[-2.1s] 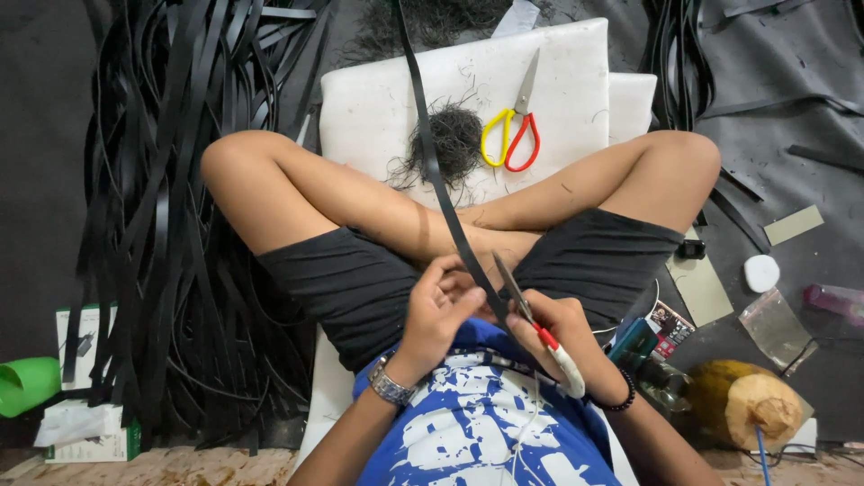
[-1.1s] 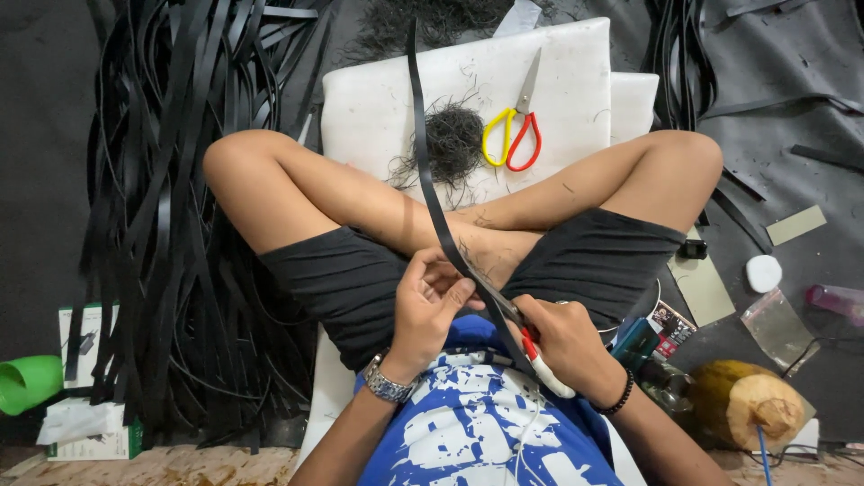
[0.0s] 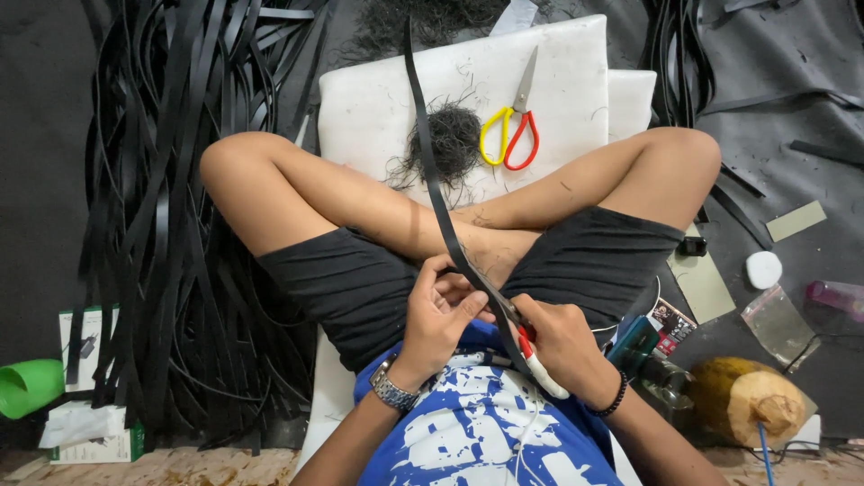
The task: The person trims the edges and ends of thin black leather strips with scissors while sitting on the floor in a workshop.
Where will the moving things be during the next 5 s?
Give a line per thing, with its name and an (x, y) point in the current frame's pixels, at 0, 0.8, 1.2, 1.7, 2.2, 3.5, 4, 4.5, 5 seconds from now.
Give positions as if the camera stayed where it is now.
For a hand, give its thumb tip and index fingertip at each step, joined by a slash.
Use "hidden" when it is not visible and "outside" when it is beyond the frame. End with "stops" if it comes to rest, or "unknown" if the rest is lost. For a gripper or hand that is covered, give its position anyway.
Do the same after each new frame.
black leather strip: (451, 240) (452, 245) (432, 235) (448, 244) (448, 245) (459, 250) (439, 250) (434, 250) (446, 257)
red and white handled scissors: (520, 332) (537, 338) (545, 336) (525, 332) (527, 333) (537, 332) (530, 343) (541, 331) (519, 331)
left hand: (481, 294)/(463, 260) (458, 266)/(452, 242) (445, 255)/(432, 229) (472, 279)/(458, 258) (473, 284)/(460, 261) (469, 278)/(463, 256) (436, 249)/(430, 228) (440, 262)/(425, 236) (465, 285)/(445, 256)
right hand: (509, 326)/(514, 326) (512, 327)/(518, 336) (523, 332)/(528, 327) (506, 326)/(515, 321) (514, 329)/(522, 329) (510, 327)/(517, 335) (500, 340)/(502, 343) (522, 325)/(526, 317) (505, 327)/(514, 325)

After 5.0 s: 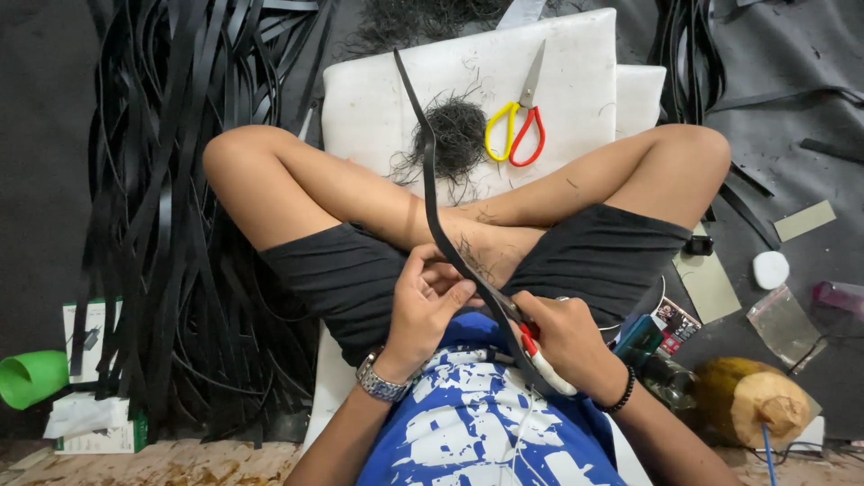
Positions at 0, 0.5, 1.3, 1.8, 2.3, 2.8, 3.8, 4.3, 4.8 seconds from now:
black leather strip: (451, 254) (459, 256) (456, 259) (462, 261) (466, 267) (469, 270) (462, 273) (476, 278) (482, 284)
red and white handled scissors: (524, 329) (526, 330) (556, 321) (522, 325) (519, 325) (522, 326) (544, 325) (528, 324) (528, 325)
left hand: (470, 282)/(451, 252) (486, 294)/(466, 260) (450, 254)/(440, 231) (464, 267)/(448, 243) (469, 273)/(451, 251) (478, 281)/(462, 258) (454, 267)/(440, 244) (475, 279)/(458, 257) (482, 289)/(466, 265)
right hand: (510, 325)/(519, 323) (509, 322)/(520, 321) (521, 324)/(527, 338) (506, 326)/(510, 315) (501, 323)/(509, 315) (503, 323)/(514, 317) (525, 310)/(528, 305) (506, 320)/(526, 319) (515, 322)/(525, 319)

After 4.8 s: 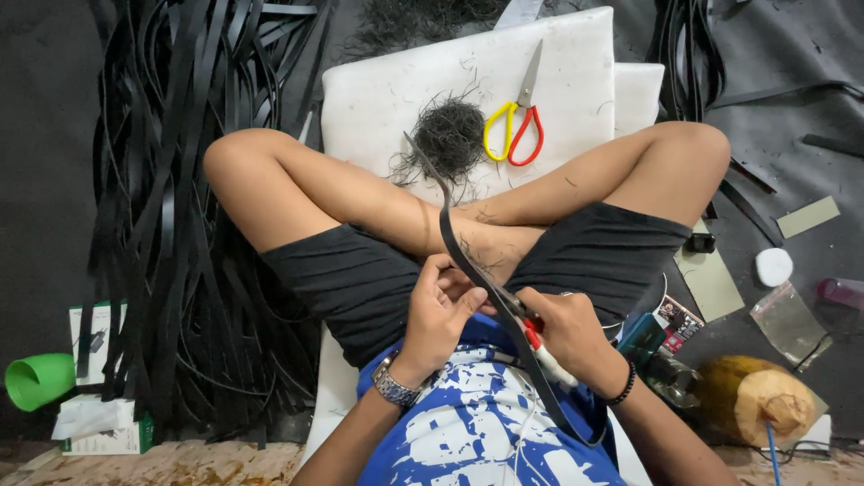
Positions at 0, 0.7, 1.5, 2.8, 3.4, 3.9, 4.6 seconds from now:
black leather strip: (481, 283) (477, 294) (499, 310) (489, 296) (504, 323) (505, 324) (503, 311)
red and white handled scissors: (528, 324) (545, 323) (523, 323) (535, 332) (525, 332) (527, 326) (539, 324)
left hand: (481, 289)/(465, 265) (451, 266)/(442, 244) (481, 285)/(470, 266) (467, 276)/(456, 254) (457, 269)/(438, 262) (474, 282)/(462, 261) (486, 291)/(479, 264)

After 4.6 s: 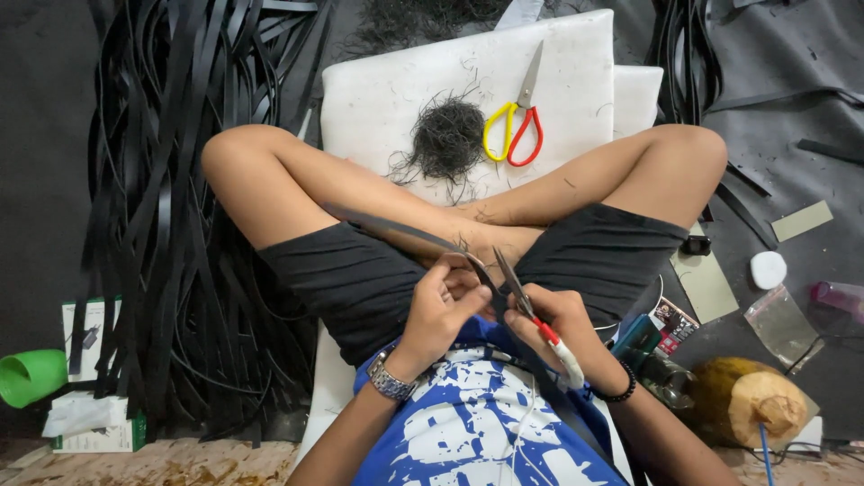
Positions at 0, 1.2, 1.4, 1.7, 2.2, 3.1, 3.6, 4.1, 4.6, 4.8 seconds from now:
black leather strip: (502, 311) (498, 327) (499, 327) (504, 333) (510, 338) (510, 341) (513, 344) (518, 344) (515, 338) (520, 343)
red and white handled scissors: (539, 324) (521, 327) (523, 327) (523, 329) (525, 322) (519, 325) (521, 324) (538, 318) (550, 311) (526, 322)
left hand: (486, 290)/(478, 264) (464, 269)/(462, 276) (463, 269)/(460, 276) (466, 274)/(465, 279) (478, 283)/(475, 288) (462, 265)/(464, 268) (472, 274)/(470, 281) (485, 282)/(480, 289) (433, 244)/(434, 244) (440, 248)/(441, 248)
right hand: (509, 315)/(512, 319) (508, 318)/(510, 312) (511, 316)/(512, 313) (512, 315)/(511, 308) (509, 314)/(512, 310) (509, 319)/(507, 296) (508, 316)/(511, 307) (507, 306)/(512, 306) (515, 304)/(515, 308) (508, 312)/(511, 290)

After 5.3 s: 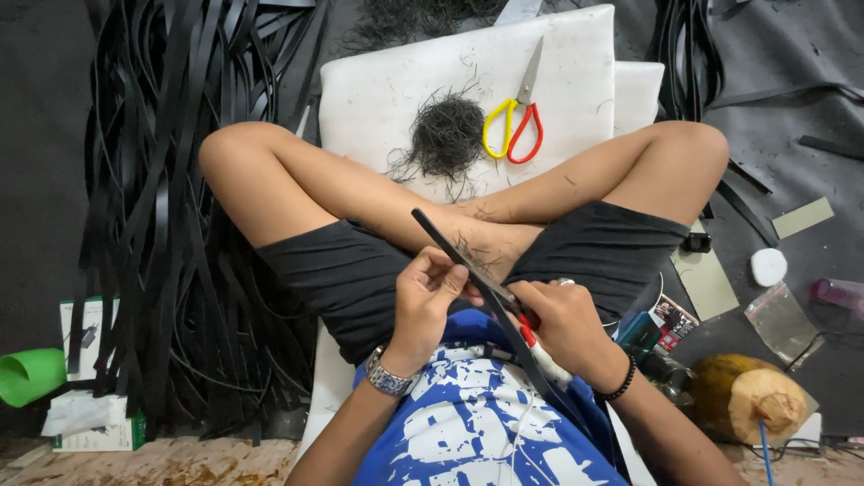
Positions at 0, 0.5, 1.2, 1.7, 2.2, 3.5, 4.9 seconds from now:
black leather strip: (520, 348) (521, 353) (527, 355) (521, 356) (527, 359) (522, 327) (509, 318)
red and white handled scissors: (522, 321) (521, 321) (533, 322) (520, 317) (516, 315) (621, 246) (612, 246)
left hand: (462, 265)/(459, 269) (468, 271)/(465, 276) (482, 279)/(479, 281) (460, 265)/(459, 269) (472, 275)/(464, 284) (472, 271)/(466, 255) (404, 238)/(387, 218)
right hand: (504, 313)/(511, 303) (504, 309)/(516, 308) (503, 310)/(510, 321) (504, 310)/(509, 296) (502, 301)/(514, 300) (525, 310)/(508, 311) (609, 268)/(643, 221)

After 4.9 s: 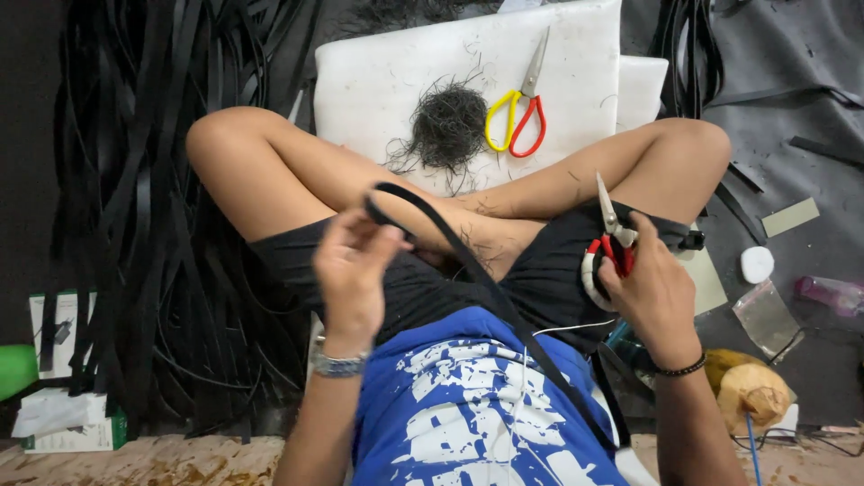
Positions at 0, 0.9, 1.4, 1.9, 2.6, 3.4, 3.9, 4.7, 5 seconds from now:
black leather strip: (510, 313) (425, 240) (421, 238) (421, 238) (416, 239) (425, 242) (431, 244) (422, 247) (422, 246)
red and white handled scissors: (613, 240) (519, 330) (520, 331) (520, 331) (518, 322) (520, 322) (527, 325) (516, 328) (517, 328)
left hand: (403, 231)/(384, 209) (464, 287)/(435, 245) (463, 283)/(430, 240) (462, 284)/(429, 242) (462, 284)/(432, 245) (483, 292)/(458, 251) (470, 279)/(452, 242) (461, 281)/(437, 236) (466, 284)/(441, 238)
right hand: (609, 262)/(644, 215) (488, 340)/(497, 300) (491, 337)/(498, 302) (490, 338)/(498, 303) (496, 325)/(502, 302) (492, 324)/(500, 301) (497, 320)/(495, 312) (500, 325)/(503, 313) (500, 331)/(500, 310)

